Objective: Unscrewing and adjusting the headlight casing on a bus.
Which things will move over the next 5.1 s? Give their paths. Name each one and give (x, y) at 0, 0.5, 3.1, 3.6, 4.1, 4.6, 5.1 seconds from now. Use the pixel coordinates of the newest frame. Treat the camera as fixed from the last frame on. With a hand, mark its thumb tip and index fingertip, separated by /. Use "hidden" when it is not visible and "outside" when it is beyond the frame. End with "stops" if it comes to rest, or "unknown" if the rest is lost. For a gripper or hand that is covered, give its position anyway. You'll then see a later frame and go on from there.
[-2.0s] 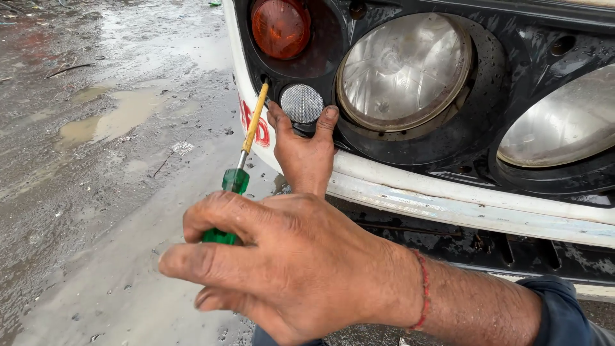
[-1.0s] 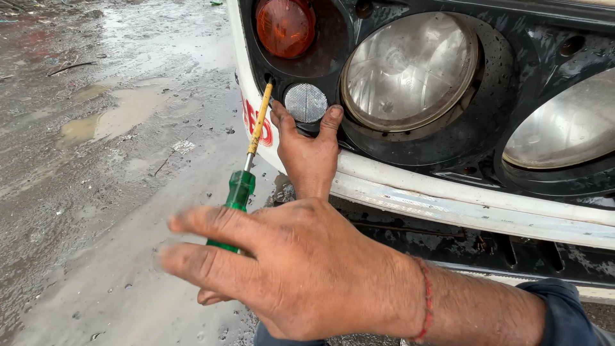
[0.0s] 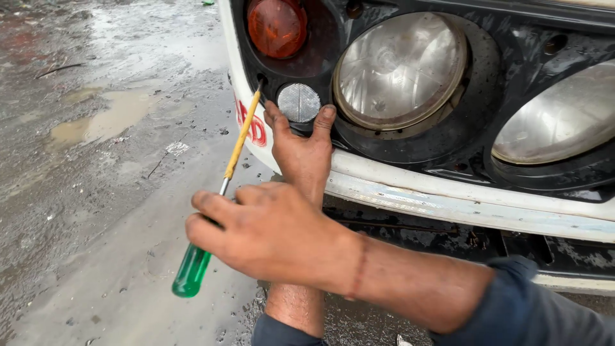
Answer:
green-handled screwdriver with yellow shaft: (226, 183) (315, 249) hidden hidden hidden (521, 279) (529, 305)
black headlight casing: (478, 113) (480, 96) (475, 92) (482, 89) (483, 95) (479, 121) (490, 95)
left hand: (333, 107)/(271, 105) (339, 111)/(278, 104) (506, 132)/(459, 91) (515, 132)/(464, 92) (512, 140)/(465, 95) (510, 146)/(475, 101) (514, 143)/(479, 90)
right hand: (208, 238)/(191, 220) (301, 331)/(302, 311) unknown

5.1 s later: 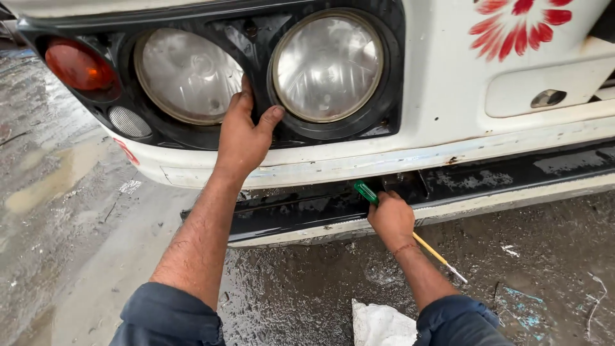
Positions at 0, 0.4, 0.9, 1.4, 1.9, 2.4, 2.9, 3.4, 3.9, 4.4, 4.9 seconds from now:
green-handled screwdriver with yellow shaft: (408, 231) (426, 186) (399, 133) (395, 140) (404, 128) (403, 124) (405, 138) (482, 220) (504, 247) (440, 250) (442, 235)
small metal screw: hidden (398, 155) (381, 121) (379, 124) (376, 126) (373, 128) (372, 126) (374, 125) (376, 124) (378, 124) (380, 127)
left hand: (283, 107)/(247, 75) (283, 106)/(247, 76) (279, 104)/(242, 75) (277, 104)/(243, 76) (284, 107)/(253, 85) (365, 125)/(311, 87) (369, 123)/(370, 108) (376, 128)/(372, 110) (385, 134)/(370, 107) (390, 133)/(372, 112) (390, 128)/(374, 111)
right hand: (374, 203)/(379, 201) (402, 164)/(401, 168) (383, 124)/(388, 129) (381, 127)/(387, 127) (385, 126)/(396, 130) (383, 121)/(396, 125) (387, 131)/(401, 132) (456, 233)/(470, 213) (521, 297)/(526, 300) (450, 297)/(461, 292) (438, 300)/(474, 284)

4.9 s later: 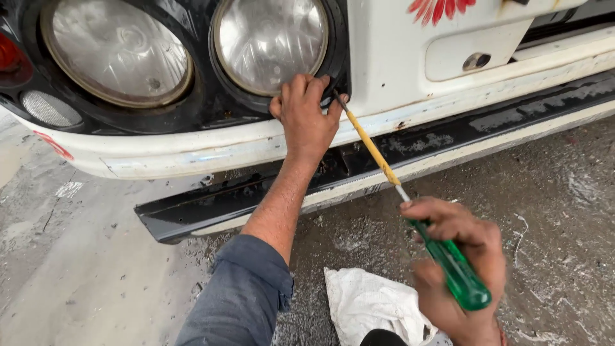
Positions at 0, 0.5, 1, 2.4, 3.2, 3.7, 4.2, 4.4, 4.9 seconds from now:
green-handled screwdriver with yellow shaft: (400, 189) (399, 190) (409, 196) (400, 193) (395, 202) (406, 192) (398, 202) (397, 202) (394, 198)
left hand: (345, 97)/(328, 81) (342, 98)/(329, 80) (348, 98)/(330, 81) (373, 145)/(389, 152) (373, 146)/(378, 162) (373, 150)/(386, 159) (375, 157)/(387, 164) (378, 155)/(385, 166) (377, 147)/(377, 163)
right hand: (401, 247)/(430, 228) (434, 271)/(437, 262) (489, 278)/(474, 258) (424, 270)/(458, 240) (407, 252)/(406, 221) (441, 238)/(421, 219) (401, 257)/(421, 208) (404, 264)/(426, 224) (408, 254)/(415, 221)

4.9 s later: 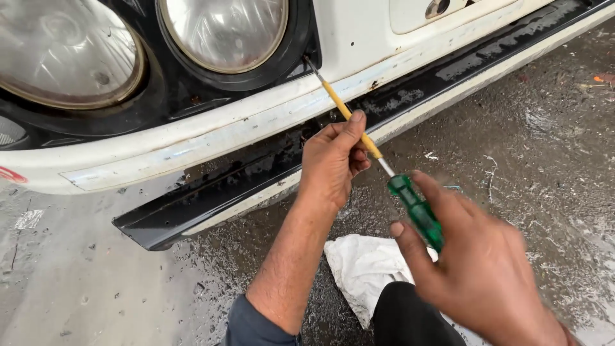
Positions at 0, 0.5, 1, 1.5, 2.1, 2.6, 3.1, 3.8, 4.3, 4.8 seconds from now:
green-handled screwdriver with yellow shaft: (383, 163) (402, 157) (400, 157) (398, 160) (395, 161) (394, 158) (393, 160) (393, 159) (388, 162) (395, 158)
left hand: (358, 116)/(360, 132) (373, 128)/(388, 126) (374, 125)/(381, 136) (376, 122)/(384, 139) (369, 127)/(382, 126) (371, 120)/(372, 140) (365, 130)/(379, 130) (370, 122)/(371, 140) (367, 128)/(378, 130) (372, 121)/(374, 138)
right hand: (406, 215)/(406, 182) (434, 198)/(432, 173) (434, 211)/(448, 177) (442, 192)/(424, 187) (409, 216)/(429, 170) (430, 197)/(417, 183) (411, 208)/(431, 170) (423, 207)/(425, 183) (411, 208)/(415, 183) (426, 201)/(416, 193)

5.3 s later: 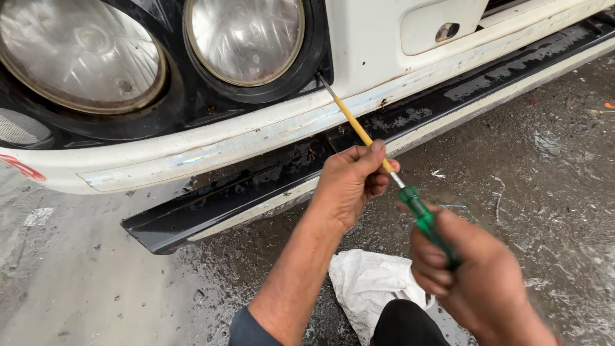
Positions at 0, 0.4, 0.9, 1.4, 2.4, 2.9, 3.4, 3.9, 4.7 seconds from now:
green-handled screwdriver with yellow shaft: (395, 178) (399, 175) (398, 177) (404, 177) (395, 181) (386, 205) (324, 280) (300, 270) (302, 271)
small metal screw: (319, 75) (318, 72) (318, 74) (322, 75) (317, 76) (304, 78) stops
left hand: (378, 148)/(387, 153) (386, 143)/(384, 161) (386, 150)/(393, 156) (391, 146)/(387, 163) (386, 144)/(379, 166) (380, 186)/(392, 189) (328, 279)/(335, 280) (309, 277)/(314, 277) (308, 287)/(316, 290)
right hand: (422, 225)/(423, 204) (449, 213)/(445, 197) (419, 223)/(439, 188) (432, 226)/(435, 203) (448, 209)/(425, 195) (434, 226)/(392, 237) (316, 161)/(316, 154) (309, 163)/(310, 158) (265, 166)/(258, 155)

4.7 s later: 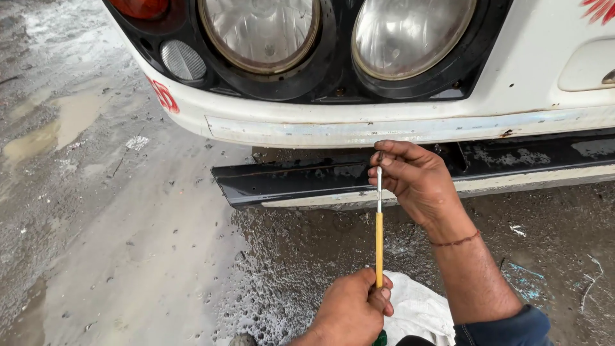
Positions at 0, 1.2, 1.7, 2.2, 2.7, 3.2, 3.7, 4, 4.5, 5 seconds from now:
green-handled screwdriver with yellow shaft: (380, 274) (380, 276) (377, 275) (372, 260) (354, 223) (359, 220) (362, 224) (365, 220) (368, 213) (370, 214)
small dark screw: (380, 161) (386, 160) (389, 158) (367, 140) (337, 100) (340, 98) (336, 99) (330, 98) (336, 96) (338, 93)
left hand: (383, 291)/(387, 298) (384, 290)/(389, 296) (380, 286)/(381, 291) (377, 273)/(381, 271) (357, 219)/(369, 218) (363, 207)/(372, 222) (364, 204)/(376, 211) (362, 187)/(373, 192) (365, 171)/(370, 183) (363, 177)/(374, 184)
right hand: (385, 159)/(380, 146) (392, 164)/(383, 150) (394, 164)/(390, 152) (372, 150)/(365, 132) (346, 137)/(337, 129) (348, 130)/(339, 126) (348, 129)/(338, 123) (388, 188)/(380, 165) (386, 327)/(376, 298) (405, 311)/(390, 279)

